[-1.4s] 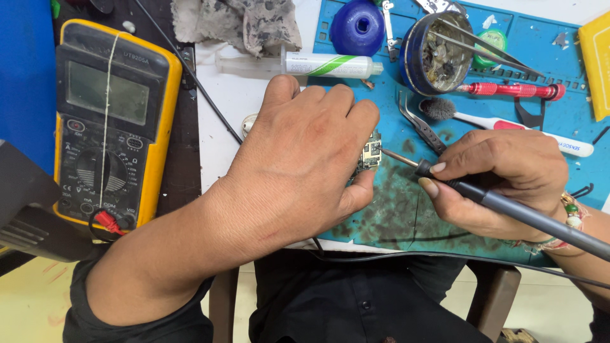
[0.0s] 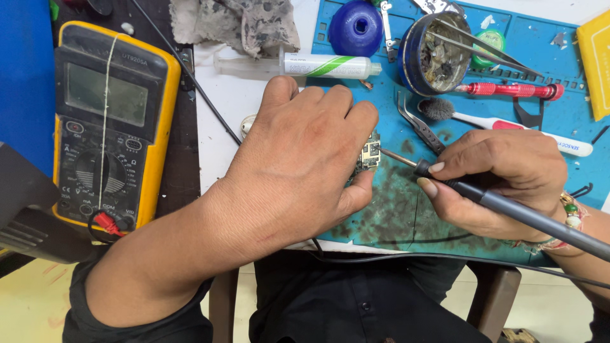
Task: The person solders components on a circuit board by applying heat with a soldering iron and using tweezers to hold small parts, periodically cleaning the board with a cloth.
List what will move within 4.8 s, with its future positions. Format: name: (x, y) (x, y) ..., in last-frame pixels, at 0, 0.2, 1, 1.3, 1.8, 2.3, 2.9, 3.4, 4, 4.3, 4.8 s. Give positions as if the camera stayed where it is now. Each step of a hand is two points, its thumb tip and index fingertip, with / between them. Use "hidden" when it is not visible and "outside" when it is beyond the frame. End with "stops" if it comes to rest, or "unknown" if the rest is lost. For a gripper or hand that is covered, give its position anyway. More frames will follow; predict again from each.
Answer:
right hand: (428, 183)/(443, 171) (428, 184)/(442, 170) (431, 184)/(446, 170) (429, 185)/(444, 172) (430, 185)/(445, 171) (431, 187)/(444, 173) (434, 194)/(441, 175) stops

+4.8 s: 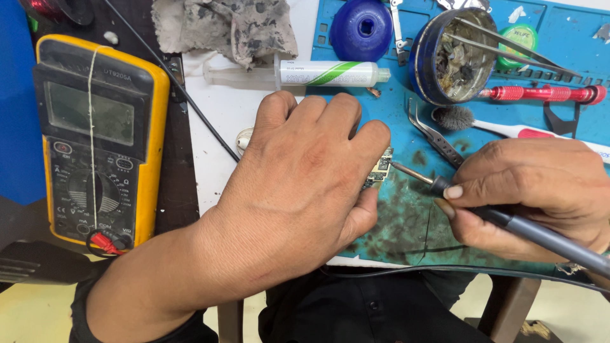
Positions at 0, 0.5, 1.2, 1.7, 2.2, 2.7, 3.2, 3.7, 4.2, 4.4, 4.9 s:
grey soldering iron: (516, 225) (515, 224) (516, 225) (515, 226) (516, 224) (544, 226) (550, 235) (548, 237) (510, 207) (500, 203) (488, 211)
white magnifying loupe: (244, 139) (244, 139) (244, 139) (244, 139) (244, 139) (244, 139) (291, 123) (279, 123) (348, 119) (358, 139) (335, 127)
round dark blue flux tin: (454, 57) (454, 57) (454, 57) (454, 57) (454, 57) (454, 57) (454, 57) (454, 57) (454, 57) (454, 57) (449, 44)
straight silver tweezers: (512, 50) (512, 50) (512, 50) (512, 50) (512, 50) (512, 50) (512, 50) (512, 50) (512, 50) (512, 50) (521, 41)
left hand: (369, 195)/(366, 151) (369, 195)/(366, 151) (368, 197)/(364, 153) (368, 196)/(365, 153) (369, 194)/(366, 151) (376, 198)/(368, 153) (300, 118)/(289, 101) (286, 160)/(252, 123) (337, 170)/(332, 118) (340, 165)/(344, 132) (342, 167)/(311, 118)
right hand: (449, 209)/(455, 189) (450, 208)/(456, 189) (449, 210)/(458, 192) (448, 209)/(457, 191) (449, 208)/(455, 189) (463, 198)/(487, 182) (479, 203)/(492, 205) (481, 206)/(497, 204) (433, 182)/(443, 144) (424, 181)/(432, 139) (416, 188)/(428, 151)

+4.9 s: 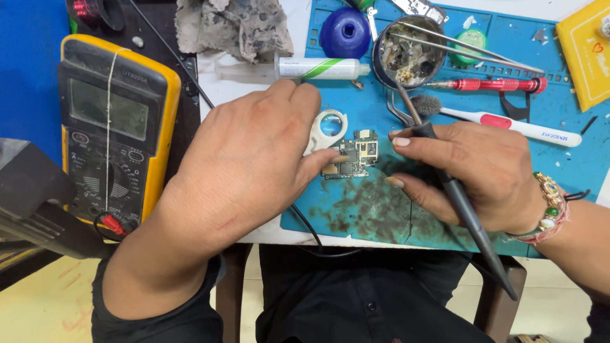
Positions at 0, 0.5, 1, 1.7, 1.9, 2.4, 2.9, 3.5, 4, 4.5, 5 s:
grey soldering iron: (457, 194) (442, 193) (429, 194) (501, 184) (505, 180) (501, 196) (490, 207) (480, 207) stops
small circuit board: (352, 156) (352, 156) (351, 156) (425, 151) (412, 150) (383, 146) (358, 143) stops
white magnifying loupe: (326, 130) (322, 132) (323, 133) (413, 175) (398, 147) (371, 167) (376, 166) stops
left hand: (330, 158)/(302, 116) (321, 153)/(304, 116) (311, 153)/(297, 133) (395, 171)/(409, 137) (380, 170)/(395, 116) (358, 190)/(352, 161) (358, 184)/(351, 162) (361, 183)/(354, 160) (360, 185)/(353, 161) (351, 183)/(354, 159) (340, 184)/(353, 161)
right hand: (397, 179)/(402, 143) (386, 185)/(392, 139) (378, 177)/(378, 140) (428, 163)/(448, 132) (449, 162)/(457, 121) (446, 174)/(453, 157) (427, 191)/(439, 176) (422, 190)/(428, 172) (421, 191)/(422, 172) stops

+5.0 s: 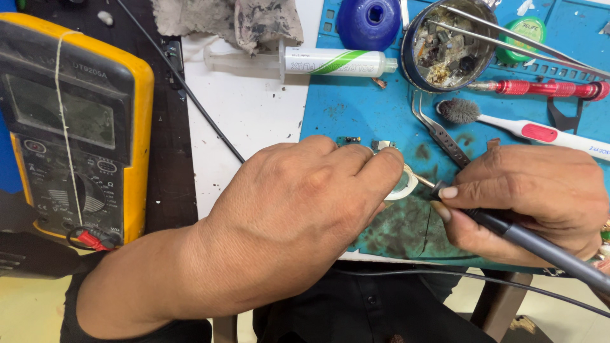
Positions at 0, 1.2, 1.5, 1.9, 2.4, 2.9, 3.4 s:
grey soldering iron: (515, 233) (507, 233) (508, 233) (513, 232) (522, 233) (506, 242) (492, 233)
small circuit board: (380, 145) (380, 145) (380, 145) (380, 145) (380, 145) (380, 145) (352, 169)
white magnifying loupe: (401, 183) (398, 181) (398, 180) (399, 180) (375, 145) (249, 154) (244, 167)
left hand: (353, 200)/(370, 175) (357, 198)/(368, 165) (355, 197)/(368, 167) (369, 201)/(366, 174) (367, 155)/(370, 100) (265, 158)/(234, 122) (369, 221)/(338, 176)
right hand: (445, 206)/(449, 186) (437, 206)/(442, 187) (437, 204)/(441, 185) (444, 203)/(448, 185) (454, 200)/(463, 196) (444, 206)/(458, 209) (427, 208)/(439, 204)

